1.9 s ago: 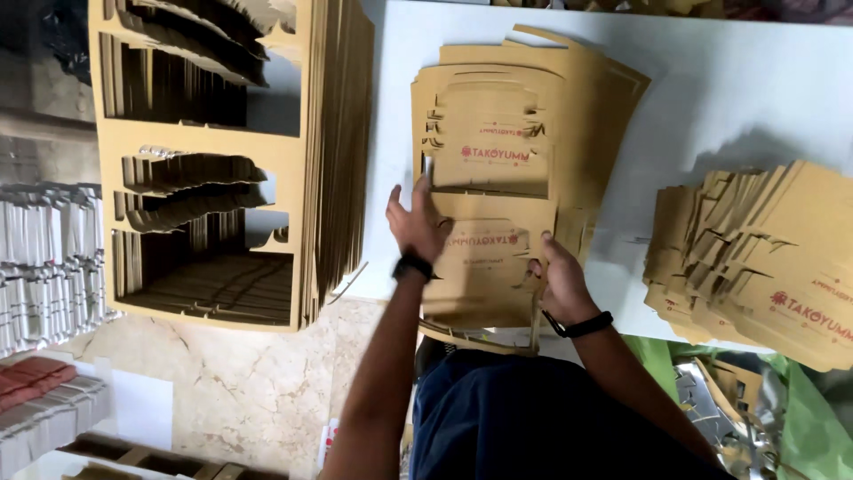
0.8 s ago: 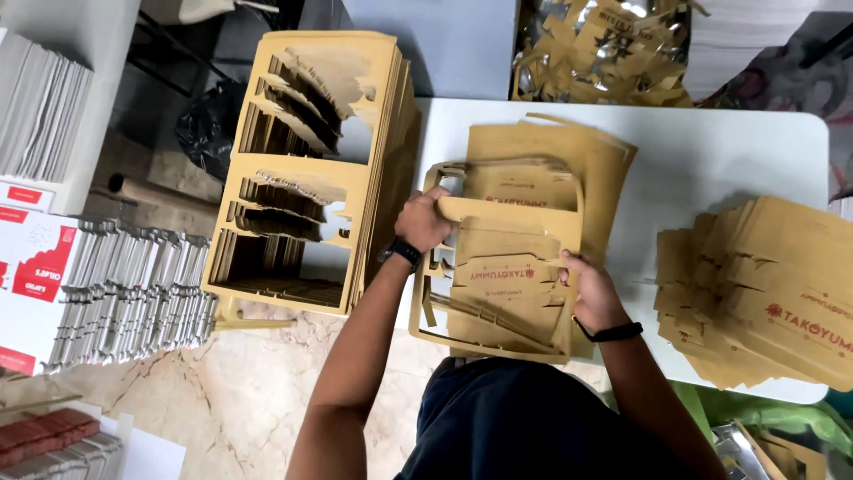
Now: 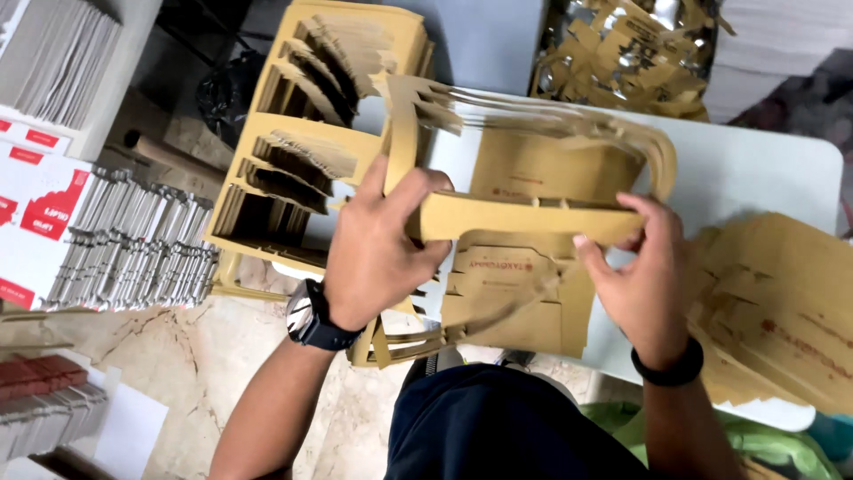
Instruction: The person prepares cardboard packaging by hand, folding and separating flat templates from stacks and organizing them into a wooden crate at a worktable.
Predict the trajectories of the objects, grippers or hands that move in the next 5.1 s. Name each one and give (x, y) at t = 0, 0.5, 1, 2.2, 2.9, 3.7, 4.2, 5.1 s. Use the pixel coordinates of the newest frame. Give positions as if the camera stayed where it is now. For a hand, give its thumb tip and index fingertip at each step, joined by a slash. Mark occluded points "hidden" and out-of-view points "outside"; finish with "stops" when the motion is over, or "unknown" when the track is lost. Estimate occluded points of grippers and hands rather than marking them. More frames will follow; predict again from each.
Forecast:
bunch of cut-out cardboard frames: (520, 223) (364, 84) (193, 113) (326, 136) (304, 126) stops
left hand: (435, 238)/(443, 187) (176, 101)/(97, 17) (95, 119)/(63, 48) (281, 150)/(289, 123) (235, 196)/(208, 153) (215, 184)/(202, 174) (219, 196)/(199, 173) (238, 192)/(228, 127)
right hand: (583, 242)/(625, 196) (527, 120)/(564, 146) (298, 147)/(318, 91) (340, 161)/(368, 140) (339, 161)/(374, 134) (349, 162)/(373, 156) (351, 161)/(369, 160) (343, 159)/(379, 138)

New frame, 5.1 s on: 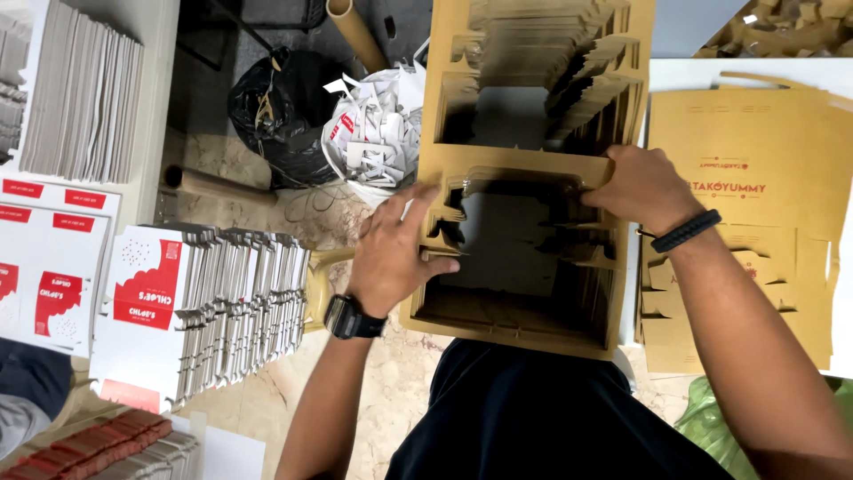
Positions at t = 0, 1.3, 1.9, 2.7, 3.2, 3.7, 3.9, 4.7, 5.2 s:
tall stack of cut-out cardboard frames: (522, 176) (523, 166) (528, 172) (524, 172) (524, 168) (509, 156) (519, 166) (522, 163) (527, 176)
left hand: (455, 265)/(438, 186) (454, 182)/(457, 163) (469, 182)/(458, 175) (444, 175)/(462, 167) (440, 172)/(459, 168) (375, 113)/(385, 90) (403, 132)/(417, 111) (400, 131)/(424, 120) (412, 178)/(435, 174)
right hand: (581, 199)/(609, 159) (612, 3)/outside (584, 38)/(637, 14) (589, 30)/outside (584, 29)/outside (686, 85)/(657, 71) (647, 137)/(619, 130) (630, 164)/(606, 163) (568, 209)/(572, 209)

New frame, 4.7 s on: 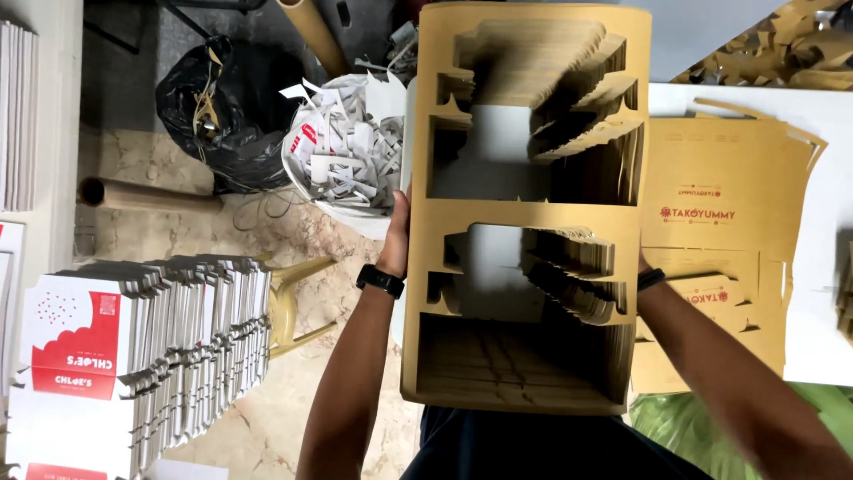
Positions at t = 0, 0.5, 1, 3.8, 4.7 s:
tall stack of cut-out cardboard frames: (525, 213) (524, 216) (506, 207) stops
left hand: (398, 186)/(420, 166) (400, 220)/(422, 212) (349, 390)/(366, 385) (644, 412)/(629, 403) (642, 322)/(627, 311)
right hand: (624, 208)/(597, 203) (562, 250)/(563, 247) (684, 385)/(694, 383) outside (763, 355)/(774, 346)

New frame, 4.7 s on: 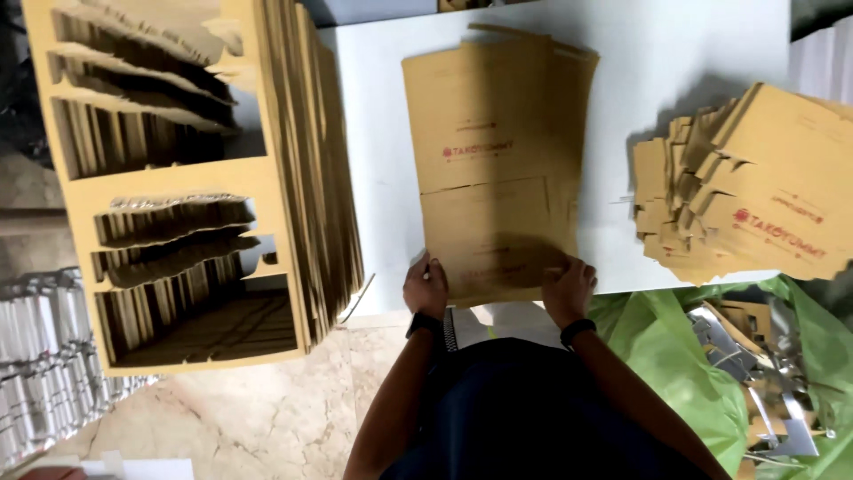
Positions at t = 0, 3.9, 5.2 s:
left hand: (433, 261)/(425, 253) (537, 255)/(524, 208) (471, 306)/(460, 302)

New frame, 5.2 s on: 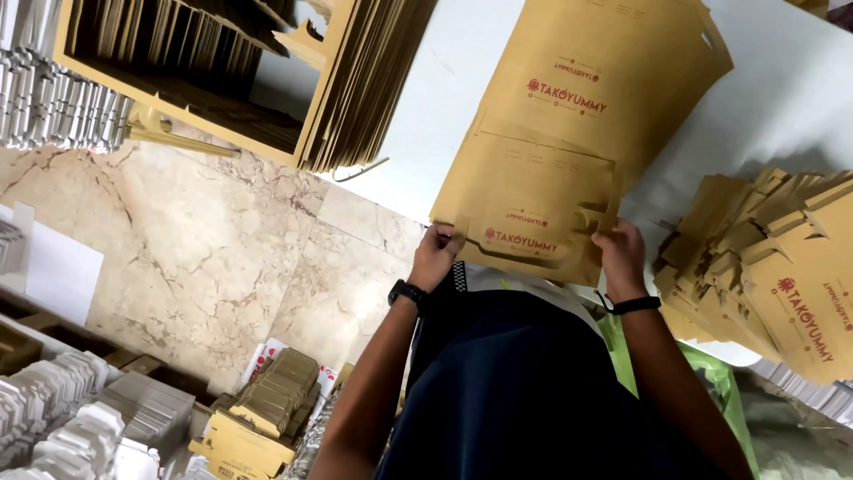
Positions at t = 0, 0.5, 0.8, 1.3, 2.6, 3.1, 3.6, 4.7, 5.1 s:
left hand: (464, 241)/(454, 233) (462, 234)/(456, 234) (464, 233)/(460, 234) (466, 221)/(461, 226) (466, 222)/(463, 230) (477, 218)/(466, 214) (469, 206)/(454, 199) (481, 196)/(468, 196) (469, 197)/(467, 200)
right hand: (590, 230)/(613, 220) (492, 220)/(497, 236) (472, 233)/(494, 246) (484, 226)/(497, 241) (481, 209)/(493, 234) (487, 235)/(494, 243) (486, 232)/(499, 241) (483, 214)/(496, 235) (477, 205)/(494, 232)

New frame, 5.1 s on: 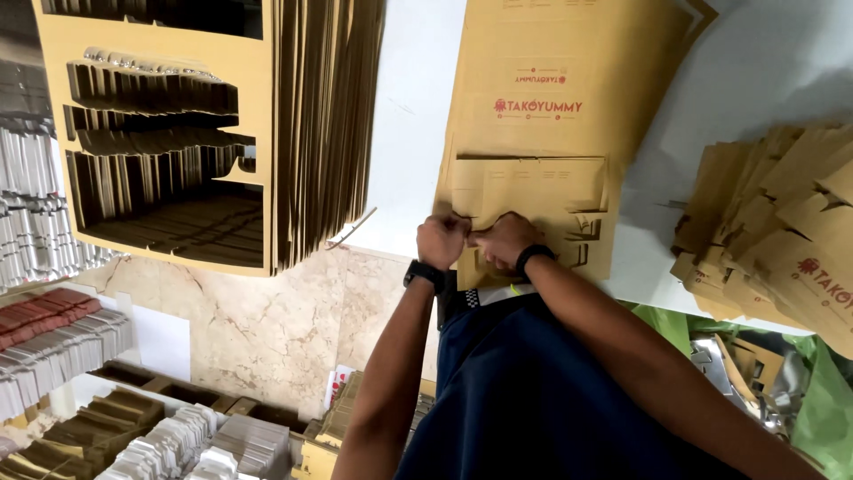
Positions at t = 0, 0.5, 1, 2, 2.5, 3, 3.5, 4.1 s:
thin cardboard offcut strip: hidden hidden hidden hidden (494, 277) (509, 218) (546, 176) (566, 172)
left hand: (465, 222)/(464, 224) (465, 222)/(468, 222) (467, 223)/(468, 224) (456, 222)/(455, 229) (457, 223)/(457, 227) (445, 257)/(444, 265) (484, 262)/(463, 269) (505, 262)/(478, 249)
right hand: (463, 242)/(486, 264) (474, 216)/(482, 252) (474, 225)/(484, 253) (482, 220)/(485, 249) (490, 278)/(504, 269) (540, 239)/(545, 247) (575, 218)/(566, 235) (553, 216)/(560, 220)

